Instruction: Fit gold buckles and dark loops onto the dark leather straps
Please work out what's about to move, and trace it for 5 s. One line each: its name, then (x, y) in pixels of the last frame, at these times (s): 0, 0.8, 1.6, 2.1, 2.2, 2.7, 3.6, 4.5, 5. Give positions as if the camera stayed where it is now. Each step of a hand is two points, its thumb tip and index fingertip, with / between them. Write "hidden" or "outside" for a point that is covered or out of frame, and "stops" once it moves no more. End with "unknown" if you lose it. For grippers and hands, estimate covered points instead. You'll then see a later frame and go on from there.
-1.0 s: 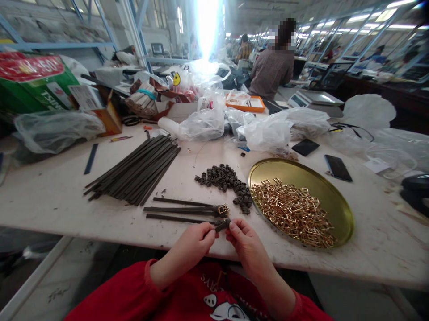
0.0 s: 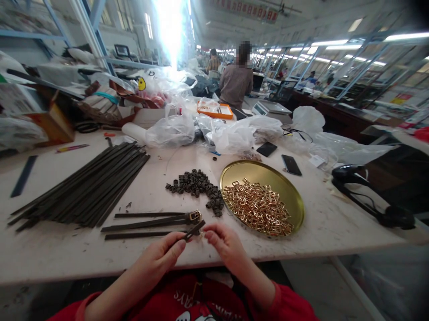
dark leather strap: (188, 236) (190, 244) (192, 225) (178, 227) (178, 225) (177, 227) (189, 218) (197, 212) (173, 224)
gold buckle: hidden hidden (211, 209) (190, 224) (190, 222) (188, 223) (201, 213) (210, 209) (187, 219)
left hand: (187, 243)/(191, 242) (190, 249)/(193, 258) (195, 230)/(194, 240) (190, 226)/(188, 231) (189, 224)/(187, 230) (187, 229)/(190, 230) (203, 221)/(200, 221) (209, 210)/(209, 215) (184, 225)/(186, 229)
right hand: (208, 230)/(206, 229) (236, 206)/(236, 206) (212, 213)/(210, 210) (187, 228)/(191, 226) (189, 226)/(191, 226) (186, 232)/(190, 232) (206, 217)/(203, 220) (219, 199)/(207, 214) (186, 223)/(187, 234)

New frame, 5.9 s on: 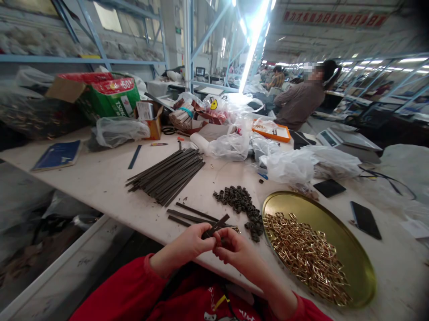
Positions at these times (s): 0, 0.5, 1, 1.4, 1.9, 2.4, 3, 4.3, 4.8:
dark leather strap: (209, 233) (214, 234) (221, 238) (217, 237) (218, 245) (216, 243) (219, 250) (220, 243) (225, 244)
gold buckle: (220, 239) (225, 236) (236, 231) (231, 232) (225, 244) (221, 249) (224, 250) (223, 242) (226, 240)
left hand: (216, 241)/(215, 244) (226, 238)/(222, 242) (220, 239)/(218, 250) (220, 239)/(220, 249) (227, 247)/(226, 253) (223, 248)/(218, 255) (229, 251)/(223, 255) (219, 239)/(220, 253) (228, 244)/(231, 246)
right hand: (213, 250)/(214, 242) (224, 239)/(225, 236) (238, 230)/(238, 226) (232, 234)/(233, 229) (227, 239)/(225, 240) (232, 252)/(224, 246) (226, 258)/(229, 259) (229, 245)/(226, 242) (230, 237)/(230, 238)

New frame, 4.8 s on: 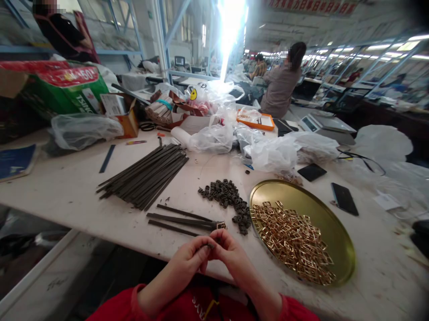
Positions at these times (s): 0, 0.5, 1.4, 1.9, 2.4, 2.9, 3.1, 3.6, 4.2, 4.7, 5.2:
dark leather strap: (208, 246) (205, 237) (201, 229) (205, 228) (205, 230) (201, 231) (207, 232) (205, 239) (203, 249) (202, 258) (205, 263)
gold buckle: (209, 242) (213, 239) (209, 231) (206, 226) (204, 228) (201, 230) (200, 230) (201, 238) (202, 242) (206, 246) (210, 249)
small dark loop: hidden hidden (207, 221) (211, 225) (209, 226) (203, 229) (203, 232) (203, 238) (203, 246) (201, 256) (204, 256)
left hand: (211, 246)/(215, 247) (205, 230)/(206, 233) (202, 228)/(206, 232) (204, 230)/(208, 231) (203, 228)/(209, 229) (198, 237)/(203, 222) (200, 236)/(201, 235) (199, 240)/(201, 244) (202, 246)/(210, 242) (204, 247)/(198, 239) (202, 259)/(203, 257)
right hand: (213, 238)/(214, 238) (223, 204)/(222, 205) (211, 220)/(212, 222) (214, 226)/(212, 224) (210, 227)/(209, 228) (207, 231)/(205, 231) (210, 234)/(208, 233) (206, 239)/(202, 239) (204, 242)/(201, 232) (201, 253)/(196, 239) (204, 256)/(205, 243)

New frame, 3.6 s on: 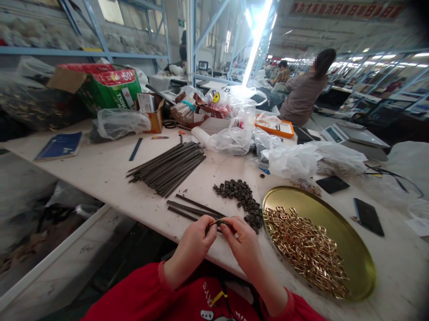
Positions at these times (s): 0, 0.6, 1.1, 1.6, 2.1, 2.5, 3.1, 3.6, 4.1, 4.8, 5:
dark leather strap: (221, 226) (219, 233) (218, 241) (222, 246) (234, 273) (229, 269) (224, 276) (226, 278) (226, 270) (205, 211) (202, 207)
gold buckle: (218, 225) (219, 228) (222, 231) (225, 235) (229, 243) (229, 246) (229, 249) (236, 258) (225, 245) hidden hidden
small dark loop: (219, 225) (219, 232) (217, 240) (220, 240) (220, 244) (219, 248) (219, 252) (222, 261) (221, 252) hidden hidden
left hand: (216, 226)/(217, 230) (218, 231)/(225, 230) (219, 232)/(214, 227) (217, 243)/(218, 242) (217, 247)/(217, 245) (219, 250)/(221, 244) (221, 252)/(218, 253) (224, 261)/(225, 260) (221, 256)/(217, 269) (200, 191)/(199, 189) (185, 173)/(183, 171)
right hand: (223, 226)/(218, 226) (221, 228)/(218, 220) (218, 236)/(213, 225) (220, 239)/(221, 230) (221, 248)/(224, 243) (223, 246)/(221, 247) (222, 247)/(218, 242) (226, 259)/(215, 242) (223, 252)/(216, 234) (223, 227)/(224, 216) (224, 227)/(226, 216)

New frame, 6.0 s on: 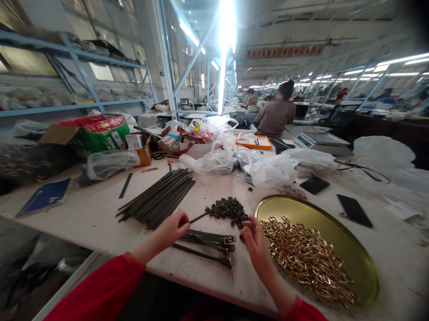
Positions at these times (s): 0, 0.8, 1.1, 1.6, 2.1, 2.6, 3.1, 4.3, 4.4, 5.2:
dark leather strap: (190, 223) (202, 249) (203, 254) (211, 253) (217, 258) (220, 263) (219, 253) (203, 250) (203, 250) (207, 256)
small dark loop: hidden hidden (233, 223) (227, 235) (228, 250) (229, 251) hidden hidden hidden hidden
left hand: (185, 225)/(185, 226) (206, 250)/(212, 247) (209, 254)/(215, 253) (213, 255)/(214, 269) (217, 259)/(213, 274) (222, 265)/(223, 254) (220, 252)/(219, 267) (214, 250)/(210, 263) (213, 249)/(210, 262) (215, 254)/(215, 266)
right hand: (245, 231)/(245, 220) (233, 224)/(230, 225) (234, 220)/(232, 220) (230, 234)/(229, 231) (231, 250)/(233, 250) (229, 255)/(228, 250) (269, 228)/(271, 230) (223, 252)/(220, 251) (220, 252)/(219, 255) (216, 249)/(217, 253)

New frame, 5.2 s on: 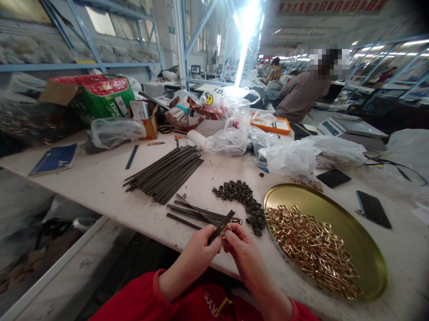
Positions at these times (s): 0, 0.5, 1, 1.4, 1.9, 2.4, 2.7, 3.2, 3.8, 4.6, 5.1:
dark leather strap: (214, 235) (215, 236) (211, 228) (211, 239) (214, 239) (214, 241) (213, 241) (214, 250) (217, 246) (219, 248) (223, 246)
gold buckle: (227, 229) (227, 231) (233, 227) (231, 236) (222, 237) (220, 241) (219, 243) (220, 250) (222, 244) (223, 244) (226, 241)
left hand: (223, 235)/(222, 246) (225, 236)/(225, 247) (211, 230)/(209, 244) (211, 243)/(211, 253) (212, 242)/(215, 251) (222, 242)/(215, 248) (221, 243)/(216, 250) (220, 251)/(220, 257) (224, 248)/(227, 252) (217, 250)/(223, 254) (223, 253)/(230, 236)
right hand: (225, 230)/(224, 233) (224, 232)/(224, 237) (235, 229)/(230, 219) (233, 235)/(226, 225) (222, 240)/(217, 231) (224, 239)/(218, 234) (232, 250)/(221, 242) (223, 259)/(222, 259) (225, 247)/(229, 247) (229, 253)/(221, 241) (231, 243)/(230, 236)

